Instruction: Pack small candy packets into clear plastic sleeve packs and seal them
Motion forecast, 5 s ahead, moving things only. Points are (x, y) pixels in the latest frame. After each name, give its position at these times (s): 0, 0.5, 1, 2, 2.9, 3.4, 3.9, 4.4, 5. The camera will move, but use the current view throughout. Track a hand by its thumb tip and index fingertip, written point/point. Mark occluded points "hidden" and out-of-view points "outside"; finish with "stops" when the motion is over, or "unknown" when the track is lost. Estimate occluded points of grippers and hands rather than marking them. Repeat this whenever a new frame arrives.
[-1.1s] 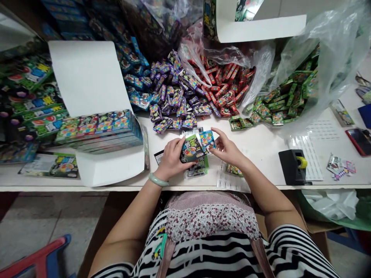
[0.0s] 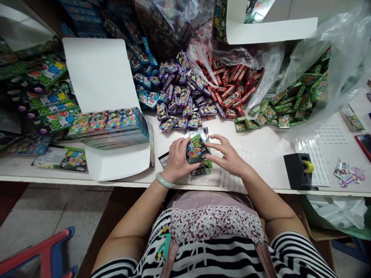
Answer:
black and green printed sleeve pack: (196, 150) (201, 170) (203, 177) (199, 180) (201, 172) (203, 172) (206, 175) (204, 176) (201, 177)
left hand: (200, 162)/(190, 138) (196, 163)/(186, 144) (192, 157)/(192, 159) (194, 161)/(193, 164) (196, 156)/(193, 155) (198, 156)/(195, 154) (203, 159)/(202, 159) (205, 161)/(199, 159) (193, 173)/(195, 163)
right hand: (206, 157)/(202, 146) (210, 154)/(217, 139) (213, 158)/(212, 157) (207, 162)/(209, 163) (255, 152)/(252, 149) (254, 157)/(252, 157) (207, 158)/(209, 158) (206, 155)/(207, 155) (202, 159)/(204, 158)

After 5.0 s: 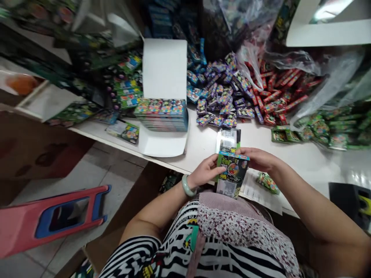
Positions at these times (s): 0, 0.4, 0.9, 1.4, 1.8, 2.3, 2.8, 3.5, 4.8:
black and green printed sleeve pack: (231, 175) (147, 97) (155, 102) stops
black and green printed sleeve pack: (228, 142) (228, 142) (228, 142) (226, 153) (226, 154) (219, 155) (227, 154) (228, 142) (233, 174)
left hand: (227, 168)/(228, 159) (154, 104)/(158, 93) (212, 150)/(211, 135) (222, 161)/(218, 147) (217, 152)/(219, 144) (213, 148)/(213, 147) (218, 146)/(221, 143) (222, 136)/(220, 129) (229, 150)/(229, 148)
right hand: (236, 157)/(236, 157) (233, 147)/(233, 147) (228, 144)/(230, 130) (232, 150)/(238, 131) (241, 140)/(244, 128) (230, 145)/(232, 138) (239, 149)/(237, 145) (235, 151)/(234, 145) (248, 157)/(249, 157)

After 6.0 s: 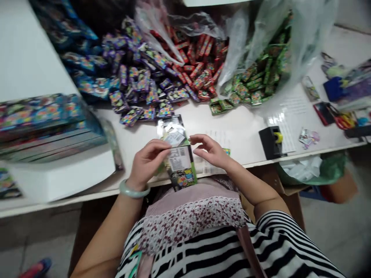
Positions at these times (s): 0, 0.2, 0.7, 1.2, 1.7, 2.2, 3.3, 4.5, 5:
black and green printed sleeve pack: (181, 166) (182, 164) (185, 163) (188, 165) (181, 166) (179, 163) (162, 148) (173, 142) (172, 145)
green candy packet: hidden hidden hidden hidden hidden hidden (225, 120) (207, 131) (200, 127)
left hand: (170, 152)/(170, 150) (170, 149)/(166, 148) (174, 146)/(169, 145) (182, 147)/(177, 148) (180, 148)/(174, 147) (170, 146)/(168, 139) (147, 151)/(135, 139) (177, 157)/(167, 129) (175, 159)/(166, 131)
right hand: (196, 149)/(192, 142) (227, 133)/(224, 131) (227, 137)/(225, 137) (197, 144)/(201, 145) (179, 143)/(181, 143) (204, 121)/(200, 119) (223, 125)/(226, 115) (206, 144)/(202, 125) (201, 144)/(195, 124)

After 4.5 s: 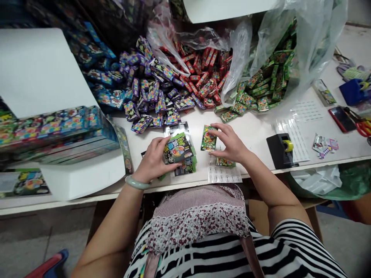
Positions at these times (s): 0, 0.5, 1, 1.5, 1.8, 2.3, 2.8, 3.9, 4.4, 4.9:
black and green printed sleeve pack: (177, 149) (176, 151) (178, 153) (183, 155) (179, 150) (171, 151) (172, 151) (173, 148) (168, 148) (170, 150)
green candy packet: (209, 138) (202, 135) (202, 143) (195, 152) hidden hidden hidden hidden hidden hidden
red candy packet: hidden hidden hidden hidden hidden (206, 103) (202, 124) hidden hidden hidden
purple candy packet: hidden hidden hidden hidden hidden hidden hidden (195, 101) (201, 120) (204, 119)
left hand: (180, 163)/(172, 136) (178, 165)/(170, 138) (180, 167)/(173, 140) (184, 169)/(177, 142) (180, 165)/(171, 139) (175, 162)/(163, 138) (175, 163)/(165, 138) (177, 161)/(167, 137) (173, 162)/(161, 136) (174, 164)/(163, 139)
right hand: (208, 152)/(204, 132) (203, 151)/(197, 132) (202, 156)/(196, 140) (196, 166)/(189, 143) (193, 143)/(186, 137) (205, 108)/(205, 107) (203, 132)/(201, 118) (195, 116)/(194, 105) (203, 130)/(200, 125) (201, 132)/(201, 107)

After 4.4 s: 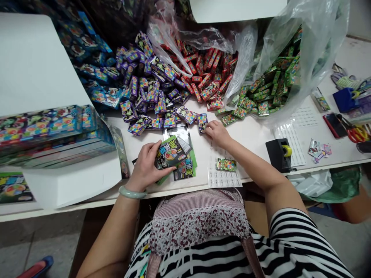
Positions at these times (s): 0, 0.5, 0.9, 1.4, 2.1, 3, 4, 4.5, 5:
black and green printed sleeve pack: (169, 152) (171, 154) (179, 156) (177, 154) (144, 174) (176, 154) (176, 151) (187, 170) (188, 182)
purple candy packet: (202, 123) (207, 122) (197, 151) hidden hidden hidden hidden hidden hidden
left hand: (174, 166)/(162, 139) (176, 168)/(164, 142) (180, 170)/(172, 142) (181, 170)/(170, 142) (156, 193)/(130, 156) (182, 169)/(167, 142) (189, 166)/(167, 146) (179, 167)/(166, 148) (185, 180)/(178, 160)
right hand: (205, 132)/(202, 128) (203, 135)/(203, 110) (198, 164)/(186, 146) (193, 165)/(185, 141) (107, 107)/(104, 96) (198, 148)/(197, 125) (191, 157)/(181, 141) (190, 157)/(183, 146) (191, 166)/(187, 165)

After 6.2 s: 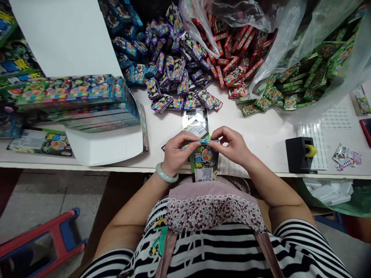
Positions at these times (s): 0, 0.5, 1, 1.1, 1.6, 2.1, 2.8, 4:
left hand: (200, 143)/(198, 142) (199, 143)/(195, 145) (200, 143)/(196, 144) (201, 142)/(196, 144) (202, 146)/(202, 145) (195, 147)/(194, 134) (198, 142)/(195, 138) (207, 143)/(200, 140)
right hand: (208, 143)/(213, 142) (208, 146)/(209, 147) (211, 150)/(207, 147) (212, 149)/(208, 147) (215, 148)/(213, 148) (213, 145)/(211, 140) (243, 134)/(241, 132) (207, 136)/(209, 136)

